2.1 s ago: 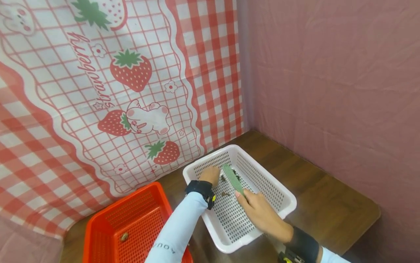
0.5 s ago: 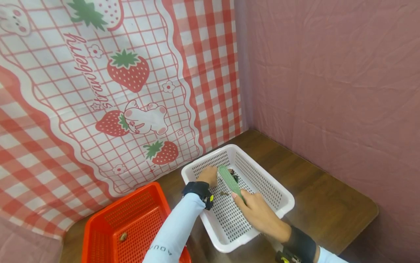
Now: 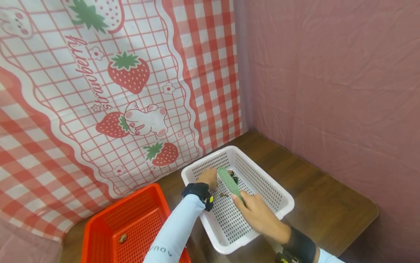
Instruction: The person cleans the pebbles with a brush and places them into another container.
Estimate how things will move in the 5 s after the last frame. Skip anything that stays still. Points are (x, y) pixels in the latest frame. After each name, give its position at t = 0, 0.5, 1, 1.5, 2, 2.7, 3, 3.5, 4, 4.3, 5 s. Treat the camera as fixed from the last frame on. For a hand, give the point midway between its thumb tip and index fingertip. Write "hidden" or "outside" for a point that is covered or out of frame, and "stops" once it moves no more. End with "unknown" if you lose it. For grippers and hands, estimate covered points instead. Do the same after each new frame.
green brush: (230, 183) (230, 184) (239, 175) (237, 175) (232, 179) stops
yellowish pebble: hidden hidden (218, 167) (219, 176) (222, 183) (221, 185) (219, 182) stops
left hand: (221, 183) (222, 182) (226, 171) (226, 178) (226, 180) (225, 184) (223, 183) (221, 177) (226, 182) (224, 178) (223, 177)
right hand: (238, 200) (238, 200) (245, 193) (243, 194) (236, 194) stops

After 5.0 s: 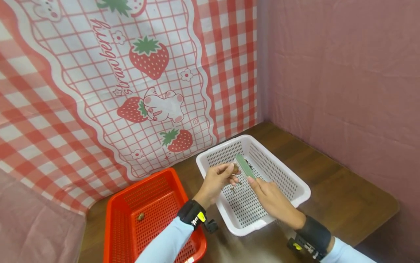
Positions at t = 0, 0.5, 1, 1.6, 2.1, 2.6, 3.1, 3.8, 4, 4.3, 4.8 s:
left hand: (239, 166) (241, 167) (243, 169) (241, 168) (241, 167) (240, 165) (241, 170) (242, 170) (247, 173) (245, 169) (247, 169)

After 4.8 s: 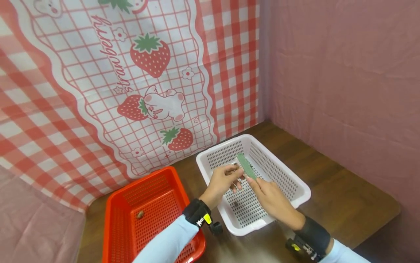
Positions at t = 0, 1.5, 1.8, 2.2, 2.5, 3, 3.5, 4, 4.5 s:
yellowish pebble: (238, 168) (233, 164) (235, 168) (219, 167) (201, 165) (181, 169) (171, 171) (172, 177) (168, 179)
left hand: (247, 169) (241, 164) (243, 169) (226, 166) (208, 164) (189, 169) (179, 170) (181, 175) (176, 177)

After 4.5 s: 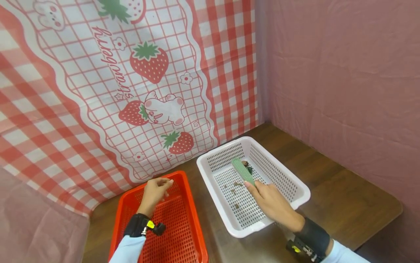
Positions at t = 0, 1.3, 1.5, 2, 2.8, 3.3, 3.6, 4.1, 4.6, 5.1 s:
green brush: (244, 173) (244, 173) (244, 173) (244, 173) (244, 174) (245, 173) (245, 173) (248, 171) (250, 169) (251, 168)
yellowish pebble: (169, 181) (161, 202) (160, 204) (156, 209) hidden hidden (148, 213) stops
left hand: (177, 180) (169, 202) (167, 204) (162, 209) (155, 209) (192, 200) (195, 199) (195, 193) (231, 148) (242, 163)

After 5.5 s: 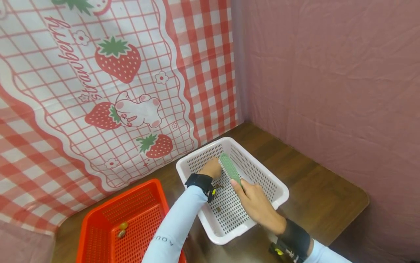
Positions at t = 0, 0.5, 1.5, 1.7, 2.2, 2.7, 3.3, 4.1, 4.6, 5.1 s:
green brush: (232, 169) (232, 168) (226, 173) (224, 174) (220, 178) stops
gray-brown pebble: (218, 163) (218, 159) (206, 178) (208, 179) (211, 182) (213, 179) (214, 178) (207, 177) (211, 178) (212, 180)
left hand: (228, 167) (228, 162) (212, 174) (213, 176) (218, 178) (219, 174) (218, 173) (214, 171) (219, 176) (217, 175)

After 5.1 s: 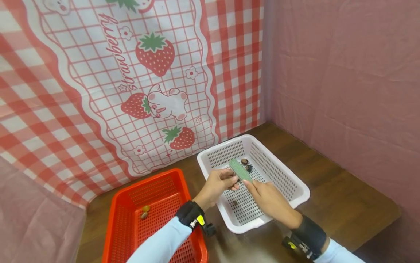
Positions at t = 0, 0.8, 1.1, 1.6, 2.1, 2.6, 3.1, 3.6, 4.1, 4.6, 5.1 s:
gray-brown pebble: (235, 175) (235, 174) (235, 174) (231, 171) (227, 168) (230, 171) (234, 174) (232, 172) (232, 171) (235, 174) (231, 171)

